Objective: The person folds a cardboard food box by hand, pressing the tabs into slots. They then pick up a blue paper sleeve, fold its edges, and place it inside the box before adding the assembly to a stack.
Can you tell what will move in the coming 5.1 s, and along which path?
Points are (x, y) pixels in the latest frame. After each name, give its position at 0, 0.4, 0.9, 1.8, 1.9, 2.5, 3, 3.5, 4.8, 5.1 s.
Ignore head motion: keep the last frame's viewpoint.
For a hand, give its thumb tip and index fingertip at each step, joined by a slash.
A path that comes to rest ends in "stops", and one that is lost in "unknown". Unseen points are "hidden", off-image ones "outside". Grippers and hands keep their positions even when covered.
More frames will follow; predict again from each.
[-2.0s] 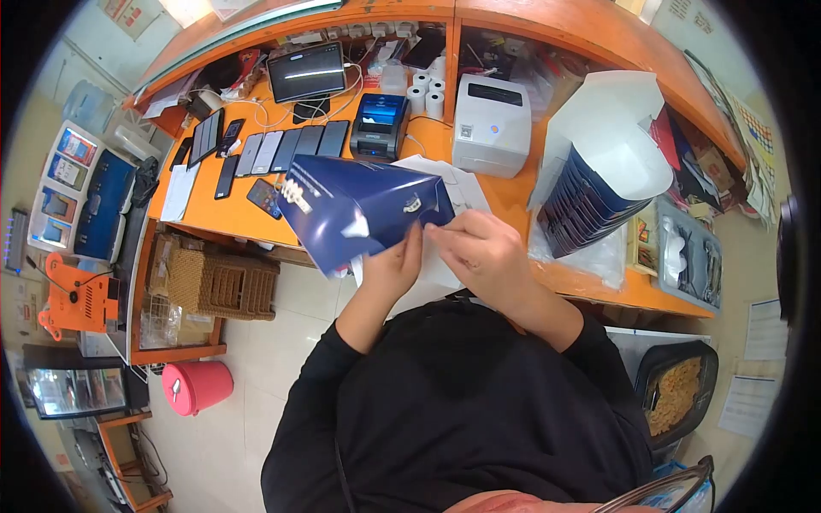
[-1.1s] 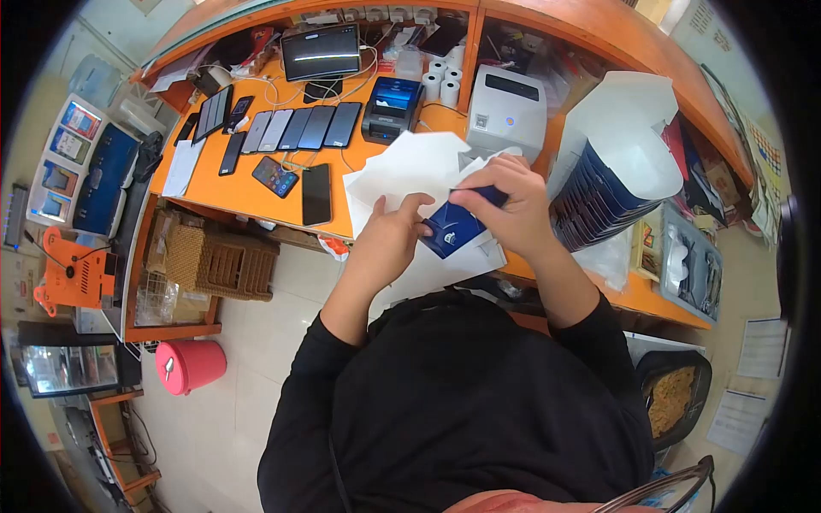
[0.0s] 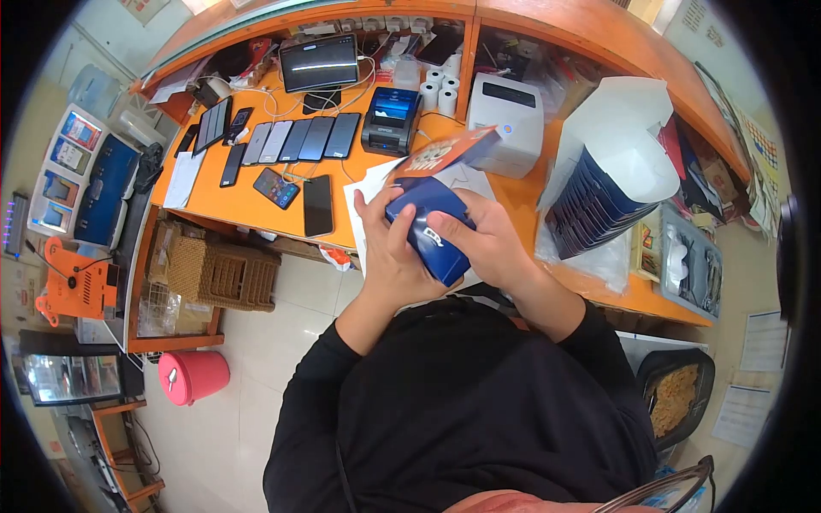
blue and white cardboard food box: (434, 212) (630, 181) (655, 118) (627, 142) (628, 150) (621, 172) (627, 161) stops
blue and white cardboard food box: (375, 192) (375, 192) (375, 192) (375, 192) (375, 192) (375, 192) (429, 218) (425, 221) (423, 204) (422, 196)
left hand: (457, 258)/(415, 197) (501, 209)/(453, 146) (614, 208)/(617, 192) (619, 225)/(616, 210) (626, 233)/(618, 216) (605, 235)/(609, 215) (485, 223)/(461, 203) (469, 225)/(453, 215) (417, 195)/(425, 190) (427, 202)/(445, 205)
right hand: (433, 215)/(420, 203) (707, 215)/(707, 164) (648, 146)/(645, 121) (647, 130)/(652, 144) (663, 126)/(670, 144) (658, 168)/(658, 180) (681, 160)/(684, 156) (552, 246)/(544, 236) (489, 257)/(486, 229) (464, 245)/(452, 223)

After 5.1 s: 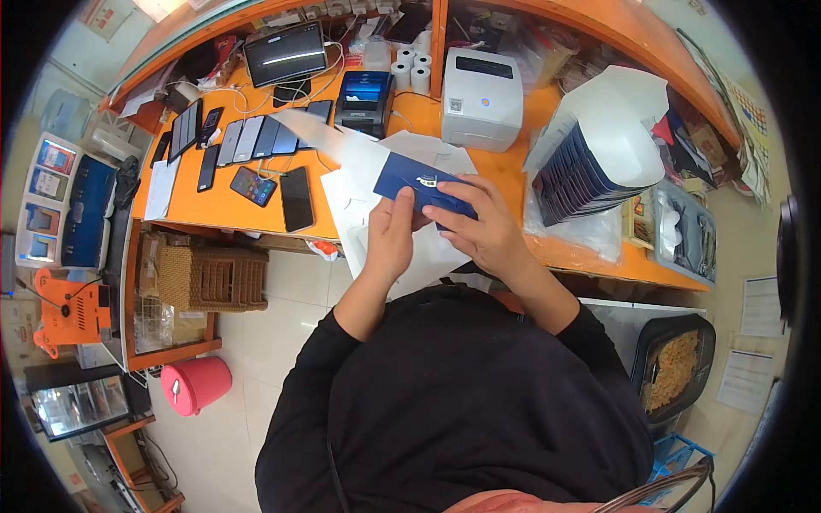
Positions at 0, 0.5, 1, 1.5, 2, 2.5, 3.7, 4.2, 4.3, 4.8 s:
blue and white cardboard food box: (398, 182) (372, 168) (427, 207) (410, 161) (402, 196) (343, 178) (401, 179) (438, 180) (436, 200) (583, 204)
left hand: (405, 187)/(424, 188) (423, 206)/(434, 202) (418, 241)/(412, 239) (431, 223)/(423, 218) (334, 166)/(350, 156) (390, 187)/(391, 169) (407, 217)/(420, 172) (475, 258)/(399, 180) (484, 254)/(419, 173) (566, 247)/(549, 227)
right hand: (448, 229)/(432, 207) (443, 219)/(437, 182) (447, 206)/(443, 196) (456, 199)/(480, 171) (489, 178)/(481, 143) (451, 198)/(461, 195) (452, 209)/(455, 202) (452, 186)/(441, 155) (460, 190)/(445, 172) (589, 243)/(576, 233)

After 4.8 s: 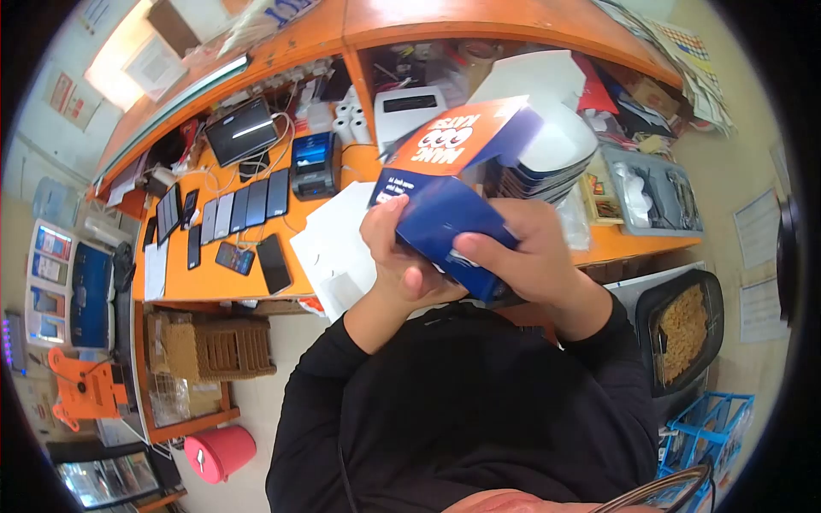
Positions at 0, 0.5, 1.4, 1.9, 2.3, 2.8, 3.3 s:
blue and white cardboard food box: (452, 205) (604, 60) (543, 107) (543, 116) (540, 113) (532, 112) (532, 112)
blue and white cardboard box blank: (344, 250) (344, 250) (344, 250) (344, 250) (373, 241) (378, 235) (372, 229)
left hand: (478, 249)/(412, 236) (525, 185)/(527, 146) (530, 189)/(524, 177) (518, 180)/(520, 169) (443, 232)/(407, 223) (417, 235)/(412, 234) (380, 227)/(383, 222)
right hand: (462, 238)/(457, 233) (611, 52)/(599, 34) (525, 158)/(526, 150) (496, 147)/(516, 158) (503, 155)/(521, 137) (458, 254)/(457, 234) (428, 271)/(438, 226)

